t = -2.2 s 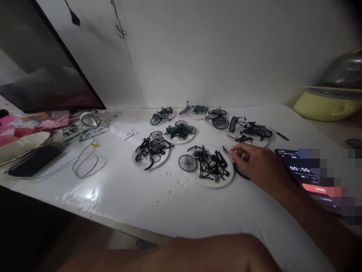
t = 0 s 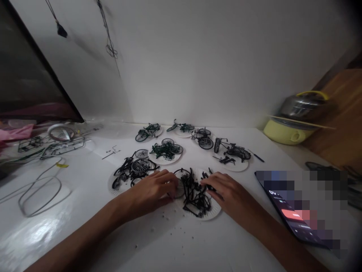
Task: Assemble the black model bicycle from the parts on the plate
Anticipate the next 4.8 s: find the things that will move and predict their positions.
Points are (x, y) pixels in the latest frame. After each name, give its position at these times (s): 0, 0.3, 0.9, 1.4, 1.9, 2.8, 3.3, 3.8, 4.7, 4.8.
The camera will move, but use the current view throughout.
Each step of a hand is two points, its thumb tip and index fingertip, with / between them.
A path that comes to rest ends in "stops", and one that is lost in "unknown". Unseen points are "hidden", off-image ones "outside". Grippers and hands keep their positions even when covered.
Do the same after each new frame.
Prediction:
spoked model bicycle wheel: (177, 189) (175, 187) (173, 189) (177, 201) (182, 196) (188, 203) (188, 208) (180, 194) (188, 199) (189, 200)
curved black tire segment: hidden hidden (216, 178) (202, 186) (203, 185) (194, 194) (191, 197) (191, 189) (201, 179) (198, 187)
left hand: (174, 197)/(175, 197) (175, 197)/(173, 182) (172, 200)/(176, 179) (181, 194)/(180, 187) (187, 192)/(184, 178) (193, 201)/(199, 190) (196, 200)/(201, 191) (184, 181)/(188, 176) (191, 193)/(190, 183) (191, 193)/(190, 187)
right hand: (211, 188)/(201, 184) (213, 187)/(200, 190) (215, 179)/(210, 180) (201, 190)/(200, 186) (202, 190)/(201, 188) (196, 196)/(202, 198) (193, 197)/(201, 202) (192, 205)/(187, 183) (207, 186)/(204, 182) (201, 190)/(199, 187)

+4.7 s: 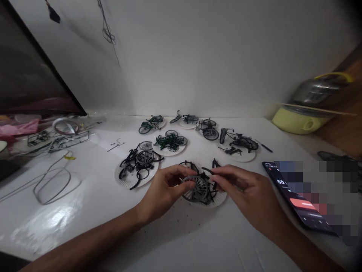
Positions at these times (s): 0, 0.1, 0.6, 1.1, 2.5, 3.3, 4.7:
spoked model bicycle wheel: (195, 189) (196, 190) (192, 192) (191, 192) (226, 187) (214, 186) (210, 186)
curved black tire segment: (208, 170) (204, 178) (199, 178) (201, 182) hidden hidden hidden
left hand: (198, 184)/(196, 174) (198, 184)/(197, 178) (197, 185)/(200, 174) (195, 180)/(194, 175) (187, 181)/(194, 177) (185, 179)/(190, 174) (200, 184)/(194, 186)
right hand: (214, 177)/(211, 173) (208, 181)/(206, 178) (203, 187)/(198, 180) (202, 201)/(193, 174) (219, 163)/(216, 170) (208, 176)/(207, 166) (204, 182)/(203, 171)

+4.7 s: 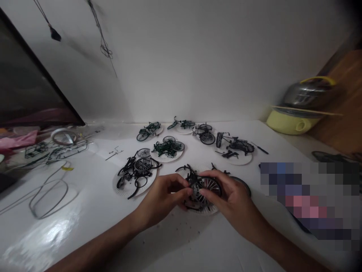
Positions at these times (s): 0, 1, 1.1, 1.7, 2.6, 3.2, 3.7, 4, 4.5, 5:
spoked model bicycle wheel: (207, 192) (207, 195) (207, 198) (208, 204) (227, 180) (220, 180) (219, 179) (221, 178) (223, 176) (226, 173)
left hand: (197, 190)/(191, 192) (200, 195)/(191, 200) (200, 196)/(191, 201) (202, 201)/(192, 204) (182, 185)/(189, 182) (187, 184)/(191, 178) (189, 183)/(191, 182) (189, 183)/(191, 182) (189, 186)/(191, 185) (186, 179)/(186, 178)
right hand: (201, 188)/(199, 176) (201, 190)/(196, 181) (200, 195)/(194, 182) (201, 221)/(195, 188) (221, 180)/(213, 169) (209, 180)/(209, 165) (208, 181)/(212, 163) (207, 180)/(213, 162) (211, 177)/(216, 160) (211, 176)/(218, 158)

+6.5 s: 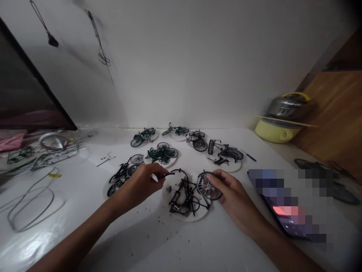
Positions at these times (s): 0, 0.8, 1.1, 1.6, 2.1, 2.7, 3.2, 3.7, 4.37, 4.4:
spoked model bicycle wheel: (209, 185) (204, 192) (203, 187) (205, 195) (203, 196) (202, 198) (200, 198) (200, 206) stops
curved black tire segment: (169, 174) (191, 190) (190, 192) hidden hidden hidden hidden hidden hidden hidden
left hand: (165, 179)/(171, 176) (198, 194)/(187, 196) (199, 196)/(187, 199) (200, 201)/(188, 202) (199, 200)/(188, 205) (197, 201)/(187, 206) (194, 201)/(185, 205) (194, 199)/(187, 205) (195, 202)/(188, 208) (196, 202)/(188, 207)
right hand: (208, 174)/(211, 180) (201, 184)/(203, 183) (196, 190)/(199, 181) (193, 193)/(195, 194) (194, 190)/(195, 192) (193, 193)/(194, 196) (193, 196)/(196, 180) (190, 221)/(185, 193) (191, 220)/(189, 196) (191, 219)/(189, 196)

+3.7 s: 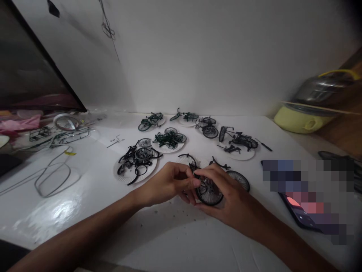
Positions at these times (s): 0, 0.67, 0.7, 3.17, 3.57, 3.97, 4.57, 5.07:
spoked model bicycle wheel: (209, 190) (211, 191) (211, 191) (227, 170) (236, 165) (237, 176) hidden hidden
left hand: (204, 182)/(196, 188) (206, 185)/(197, 190) (206, 185)/(197, 189) (132, 254)/(144, 248) (178, 162)/(179, 162) (176, 164)/(176, 162) (180, 168)/(180, 170) (181, 166)/(181, 167)
right hand: (198, 202)/(194, 176) (199, 202)/(198, 180) (199, 201)/(198, 179) (213, 173)/(216, 157) (223, 167)/(225, 158) (229, 182)/(230, 168) (213, 188)/(211, 179) (215, 184)/(208, 183)

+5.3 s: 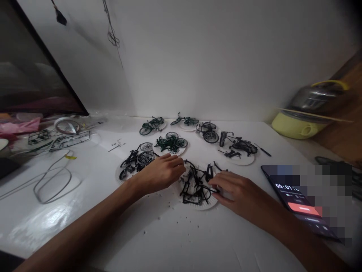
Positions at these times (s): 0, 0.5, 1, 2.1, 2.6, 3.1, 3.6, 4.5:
black model bicycle frame: (201, 184) (198, 177) (194, 169) (191, 167) (190, 180) (194, 186) (194, 175) (194, 174)
left hand: (184, 171)/(186, 173) (190, 172)/(193, 167) (193, 164)/(193, 166) (198, 173)/(194, 161) (200, 179)/(199, 174) (203, 187)/(206, 179) (207, 180)/(199, 177) (204, 178)/(198, 176)
right hand: (215, 191)/(210, 189) (217, 179)/(214, 179) (214, 181)/(211, 168) (213, 181)/(209, 179) (211, 180)/(208, 174) (210, 185)/(204, 179) (210, 186)/(208, 178) (209, 185)/(203, 175)

